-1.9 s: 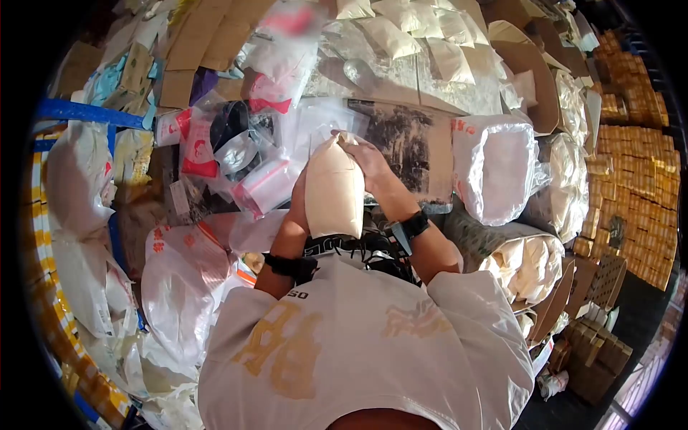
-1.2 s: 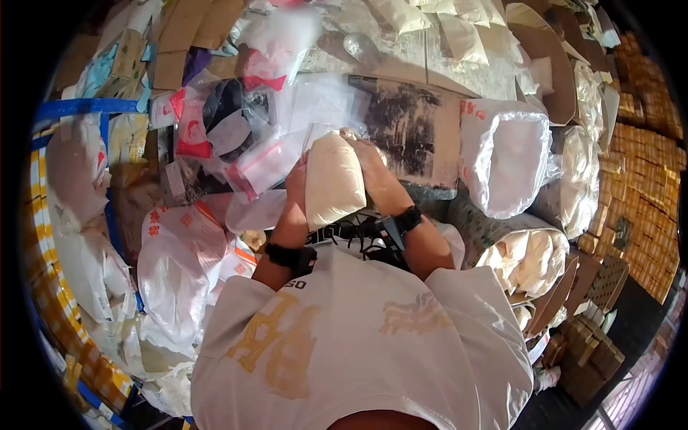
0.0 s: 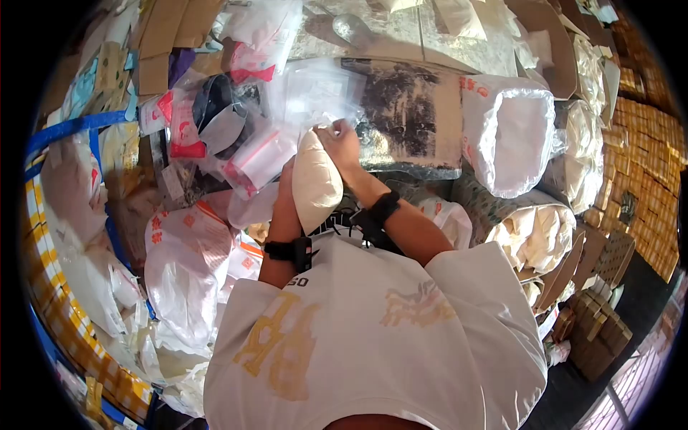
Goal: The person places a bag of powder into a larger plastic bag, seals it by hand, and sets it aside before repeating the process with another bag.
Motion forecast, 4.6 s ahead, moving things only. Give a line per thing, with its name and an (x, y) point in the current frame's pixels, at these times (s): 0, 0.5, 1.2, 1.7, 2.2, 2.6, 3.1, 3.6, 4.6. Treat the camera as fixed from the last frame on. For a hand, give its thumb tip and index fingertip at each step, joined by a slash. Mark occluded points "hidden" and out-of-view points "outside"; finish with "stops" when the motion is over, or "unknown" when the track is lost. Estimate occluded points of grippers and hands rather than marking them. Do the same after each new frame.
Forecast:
bag of cream powder: (317, 181) (313, 179) (315, 174) (322, 166) (332, 155) (334, 155) (326, 151) (332, 151) (320, 147)
clear zip bag: (321, 131) (320, 132) (316, 138) (327, 141) (342, 131) (343, 132) (331, 137) (329, 143) (320, 143)
left hand: (300, 154)/(317, 149) (295, 164)/(314, 161) (310, 160)/(315, 151) (308, 156)/(324, 148) (318, 146)/(340, 139) (318, 138)/(344, 133) (297, 132)/(323, 122) (309, 145)/(314, 138) (304, 142)/(308, 137)
right hand: (320, 128)/(332, 127) (322, 131)/(326, 129) (322, 137)/(319, 138) (321, 153)/(320, 144) (338, 145)/(335, 132) (358, 120)/(354, 122) (347, 122)/(333, 124) (347, 132)/(334, 132) (340, 135)/(338, 136)

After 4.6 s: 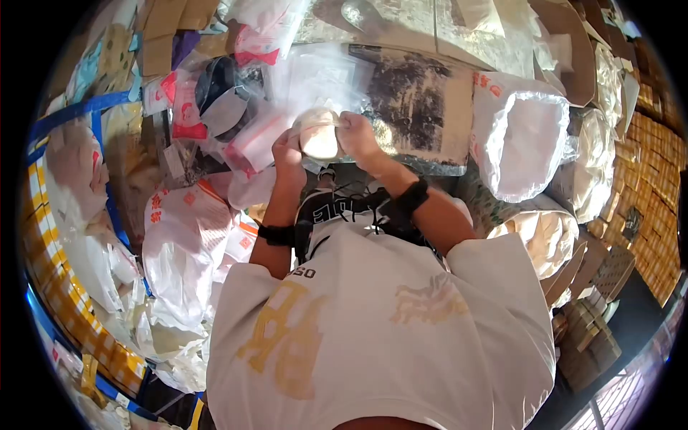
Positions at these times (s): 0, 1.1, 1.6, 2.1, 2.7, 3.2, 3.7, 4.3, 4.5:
bag of cream powder: (319, 137) (318, 130) (308, 127) (300, 126) (298, 131) (293, 135) (296, 136) (299, 133) (300, 130)
clear zip bag: (319, 132) (318, 125) (308, 125) (300, 124) (298, 129) (293, 133) (296, 133) (298, 130) (298, 126)
left hand: (302, 130)/(308, 125) (304, 130)/(297, 133) (296, 130)/(297, 128) (280, 135)/(277, 134) (271, 145)/(265, 142) (270, 142)/(267, 136) (283, 160)/(278, 155) (278, 142)/(276, 142) (276, 136)/(278, 139)
right hand: (340, 125)/(338, 126) (338, 116)/(334, 118) (318, 128)/(324, 116) (320, 114)/(322, 110) (326, 117)/(327, 108) (331, 125)/(317, 121) (330, 127)/(325, 125) (316, 114)/(317, 113) (315, 110)/(316, 110)

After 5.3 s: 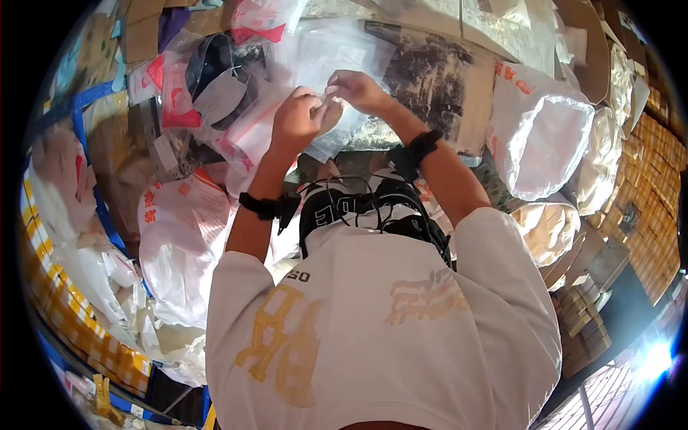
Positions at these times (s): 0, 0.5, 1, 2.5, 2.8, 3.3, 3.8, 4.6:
bag of cream powder: (328, 114) (315, 116) stops
clear zip bag: (327, 110) (316, 111) stops
left hand: (326, 107)/(320, 104) (314, 97)/(312, 102) (321, 91)/(314, 96) (307, 91)/(307, 91) (303, 98)/(300, 98) (297, 103)/(291, 96) (310, 98)/(302, 91) (306, 94)/(303, 93)
right hand: (329, 90)/(328, 91) (333, 90)/(328, 86) (334, 83)/(330, 82) (316, 84)/(314, 89) (316, 81)/(315, 90) (320, 81)/(312, 92) (318, 81)/(312, 89) (313, 84)/(312, 86)

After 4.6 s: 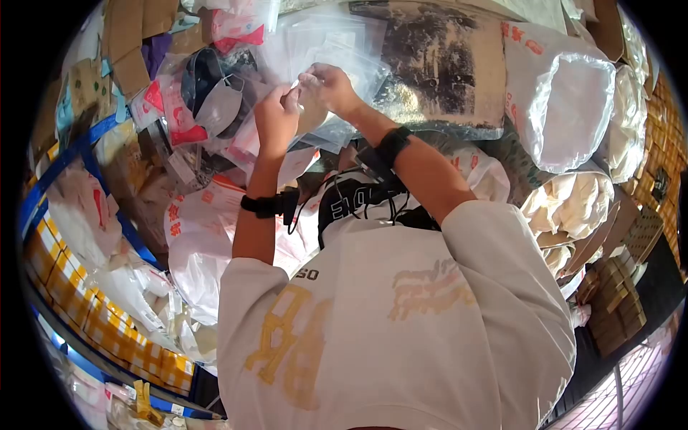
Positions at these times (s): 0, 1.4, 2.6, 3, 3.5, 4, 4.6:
bag of cream powder: (311, 111) (300, 113) (299, 111) (300, 109) (299, 114) (308, 113) (296, 117)
clear zip bag: (308, 106) (297, 111) (294, 109) (297, 107) (296, 111) (306, 110) (292, 114)
left hand: (296, 91)/(294, 91) (271, 122)/(268, 124) (260, 130)/(264, 129) (270, 128)/(269, 128) (281, 115)/(276, 112) (290, 104)/(288, 100) (260, 135)/(259, 138)

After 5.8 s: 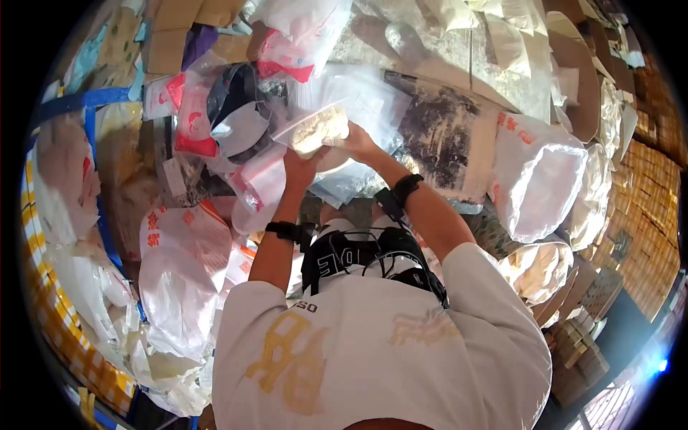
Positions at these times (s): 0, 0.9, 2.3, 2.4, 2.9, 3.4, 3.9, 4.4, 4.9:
bag of cream powder: (319, 133) (507, 257) (562, 246) (599, 225) hidden hidden hidden hidden hidden
clear zip bag: (316, 129) (514, 250) (563, 245) (600, 225) hidden hidden hidden hidden hidden
pack of red-striped zip bags: (259, 177) (259, 177) (259, 177) (259, 177) (259, 177) (259, 177) (259, 177) (274, 167) (279, 174)
left hand: (326, 149)/(314, 133) (493, 278)/(495, 249) (531, 250)/(526, 247) (519, 254)/(514, 249) (501, 262)/(495, 257) (483, 236)/(480, 231) (309, 223)/(304, 215) (262, 201)/(264, 201) (265, 202)/(263, 200)
right hand: (325, 141)/(323, 122) (510, 269)/(504, 246) (564, 252)/(560, 244) (598, 235)/(597, 226) (615, 206)/(614, 203) (604, 300)/(606, 289) (529, 276)/(522, 261) (377, 196)/(368, 187) (311, 153)/(305, 147)

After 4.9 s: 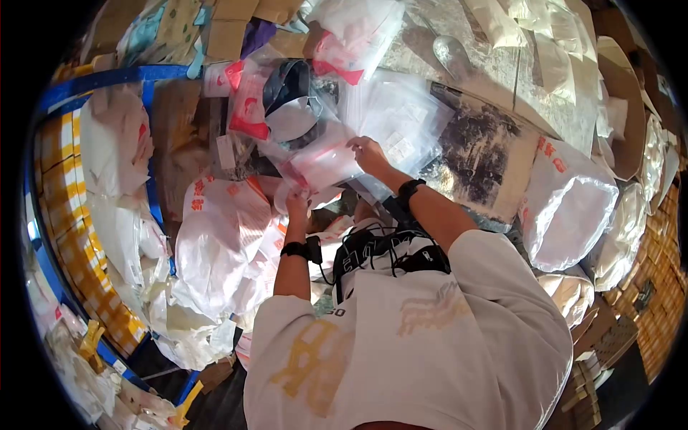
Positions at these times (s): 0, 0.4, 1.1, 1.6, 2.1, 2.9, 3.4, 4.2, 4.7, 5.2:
pack of red-striped zip bags: (323, 164) (324, 165) (324, 164) (323, 165) (324, 164) (326, 157) (282, 179) stops
clear zip bag: hidden hidden hidden hidden hidden (386, 111) (311, 129) (348, 148) (358, 150) (357, 159)
left hand: (307, 188)/(305, 186) (312, 181)/(311, 182) (319, 180)/(319, 181) (318, 180)/(317, 181) (320, 182)/(319, 182) (313, 178)/(307, 176) (318, 146)/(328, 147) (336, 160)/(347, 153) (331, 161)/(324, 145) (358, 188)/(361, 174)
right hand: (354, 150)/(349, 144) (346, 148)/(353, 140) (349, 150)/(351, 144) (351, 151)/(349, 142) (349, 155)/(344, 140) (429, 114)/(430, 114) (314, 188)/(315, 161) (350, 158)/(349, 161) (367, 149)/(369, 156) (358, 174)/(361, 176)

